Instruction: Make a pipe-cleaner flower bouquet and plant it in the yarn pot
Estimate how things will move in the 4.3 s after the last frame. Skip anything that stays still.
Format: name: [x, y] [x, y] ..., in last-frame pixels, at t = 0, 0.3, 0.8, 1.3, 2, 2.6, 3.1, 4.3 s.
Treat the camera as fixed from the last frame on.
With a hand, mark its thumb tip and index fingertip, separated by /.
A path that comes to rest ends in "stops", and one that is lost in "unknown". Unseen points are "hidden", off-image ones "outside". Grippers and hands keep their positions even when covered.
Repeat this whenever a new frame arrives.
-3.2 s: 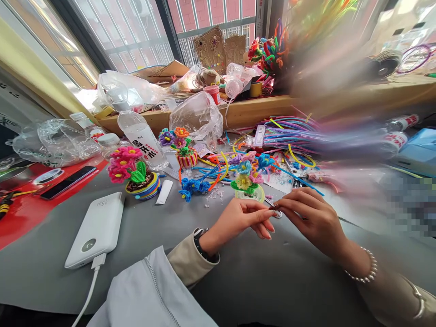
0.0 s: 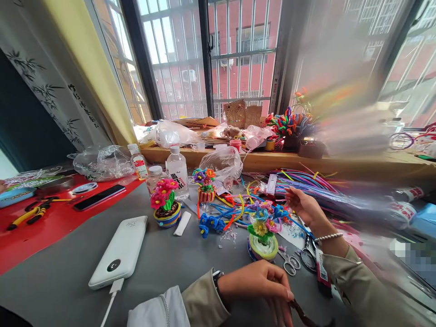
dark brown pipe cleaner: [305, 317] [298, 318] [312, 302] [306, 280] [283, 268] [285, 264] [289, 267] [281, 256]
left hand: [297, 301]/[286, 300] [294, 312]/[287, 311] [293, 284]/[287, 287] [288, 261]/[282, 268] [288, 260]/[282, 266] [290, 265]/[286, 263] [289, 267]/[284, 269] [280, 250]/[280, 251]
right hand: [289, 188]/[289, 190] [291, 190]/[292, 191] [287, 195]/[289, 182] [307, 273]/[299, 276] [298, 262]/[301, 273] [304, 259]/[297, 257] [296, 267]/[298, 273] [296, 268]/[298, 276]

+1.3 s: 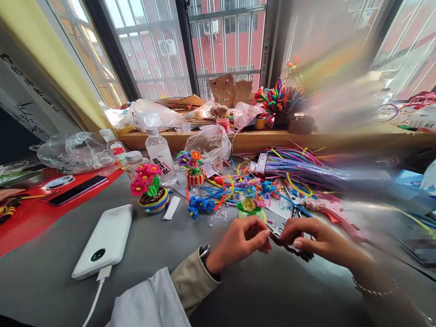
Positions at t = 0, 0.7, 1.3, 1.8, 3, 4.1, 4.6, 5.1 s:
dark brown pipe cleaner: [290, 247] [269, 239] [270, 235] [274, 237] [267, 229] [274, 243] [276, 237] [276, 243]
left hand: [273, 233]/[268, 239] [273, 232]/[267, 238] [275, 236]/[272, 235] [275, 237]/[270, 239] [266, 224]/[266, 225] [274, 241]/[273, 246] [269, 240]/[271, 245] [273, 245]/[276, 247]
right hand: [291, 241]/[284, 244] [283, 232]/[286, 241] [288, 229]/[282, 228] [281, 236]/[283, 242] [281, 237]/[283, 244] [280, 236]/[275, 236] [277, 230]/[272, 237] [279, 237]/[276, 241]

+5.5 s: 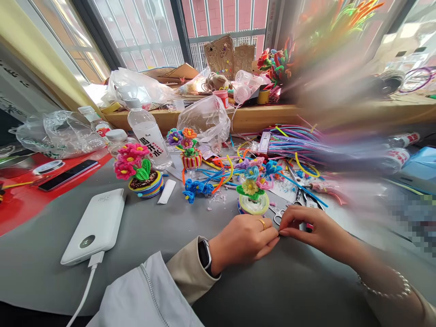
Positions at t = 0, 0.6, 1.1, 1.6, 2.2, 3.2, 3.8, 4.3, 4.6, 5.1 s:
dark brown pipe cleaner: [280, 233] [279, 232] [279, 231] [279, 231] [280, 230] [270, 221] [275, 227] [287, 236] [283, 232] [281, 231]
left hand: [279, 240]/[271, 239] [279, 238]/[268, 240] [274, 233]/[270, 234] [279, 223]/[273, 234] [275, 216]/[278, 229] [276, 220]/[275, 238] [279, 240]/[283, 237] [290, 245]/[282, 246] [287, 244]/[274, 245] [284, 237]/[276, 238]
right hand: [281, 231]/[283, 235] [281, 229]/[284, 236] [283, 224]/[283, 229] [285, 223]/[282, 230] [286, 219]/[286, 226] [286, 227]/[285, 234] [289, 233]/[294, 242] [294, 230]/[296, 239] [285, 236]/[288, 238] [285, 230]/[288, 239]

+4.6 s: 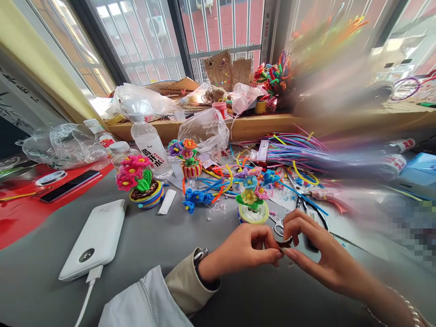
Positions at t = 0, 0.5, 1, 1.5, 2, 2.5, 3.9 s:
dark brown pipe cleaner: [284, 243] [282, 243] [281, 240] [278, 237] [279, 237] [277, 237] [281, 243]
left hand: [288, 256]/[275, 257] [285, 249]/[277, 249] [277, 241]/[271, 248] [270, 235]/[269, 240] [266, 238]/[265, 237] [265, 241]/[255, 242] [270, 244]/[260, 242]
right hand: [286, 247]/[289, 249] [286, 241]/[290, 251] [286, 229]/[291, 240] [283, 232]/[275, 227] [285, 229]/[283, 233] [281, 232]/[286, 236] [277, 172]/[270, 174]

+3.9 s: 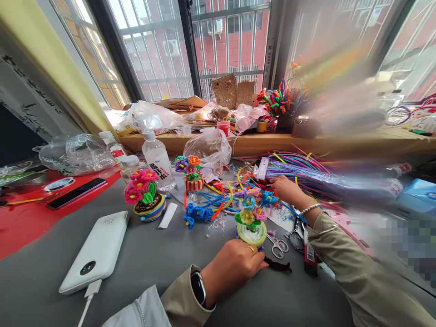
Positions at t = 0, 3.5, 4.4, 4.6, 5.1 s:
dark brown pipe cleaner: [278, 265] [276, 263] [283, 275] stops
pale yellow pipe cleaner: hidden [299, 211] [277, 258] [278, 259] [277, 266]
bagged bundle of multicolored pipe cleaners: [300, 173] [281, 172] stops
left hand: [267, 266]/[257, 263] [260, 243]/[261, 243] [284, 282]/[285, 273] [286, 289]/[286, 275] [283, 282]/[292, 282]
right hand: [276, 189]/[269, 191] [327, 198]/[310, 198] [290, 249]/[277, 249] [293, 249]/[277, 250] [285, 257]/[270, 253]

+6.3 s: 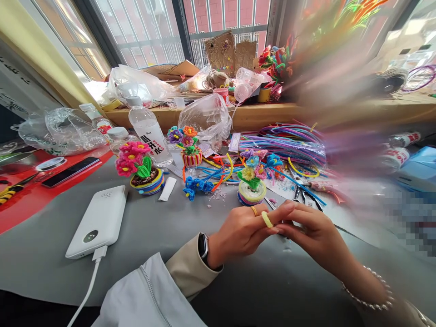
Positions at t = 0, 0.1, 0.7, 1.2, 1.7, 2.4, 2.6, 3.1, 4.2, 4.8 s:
pale yellow pipe cleaner: [268, 220] [268, 221] [297, 202] [327, 183] [327, 180] [322, 192] [324, 192] [324, 202] [324, 199] [318, 200]
left hand: [273, 233]/[290, 207] [274, 235]/[292, 210] [277, 219]/[292, 248] [265, 208]/[289, 237] [266, 207]/[280, 245] [274, 216]/[271, 252] [273, 217]/[260, 245] [272, 217]/[275, 249] [276, 218]/[280, 252] [290, 258]/[288, 257]
right hand: [278, 224]/[274, 229] [277, 225]/[275, 231] [281, 223]/[274, 227] [297, 226]/[289, 219] [280, 218]/[278, 225] [282, 224]/[278, 226] [279, 225]/[275, 228] [282, 221]/[278, 223] [283, 221]/[279, 220] [283, 225]/[280, 229]

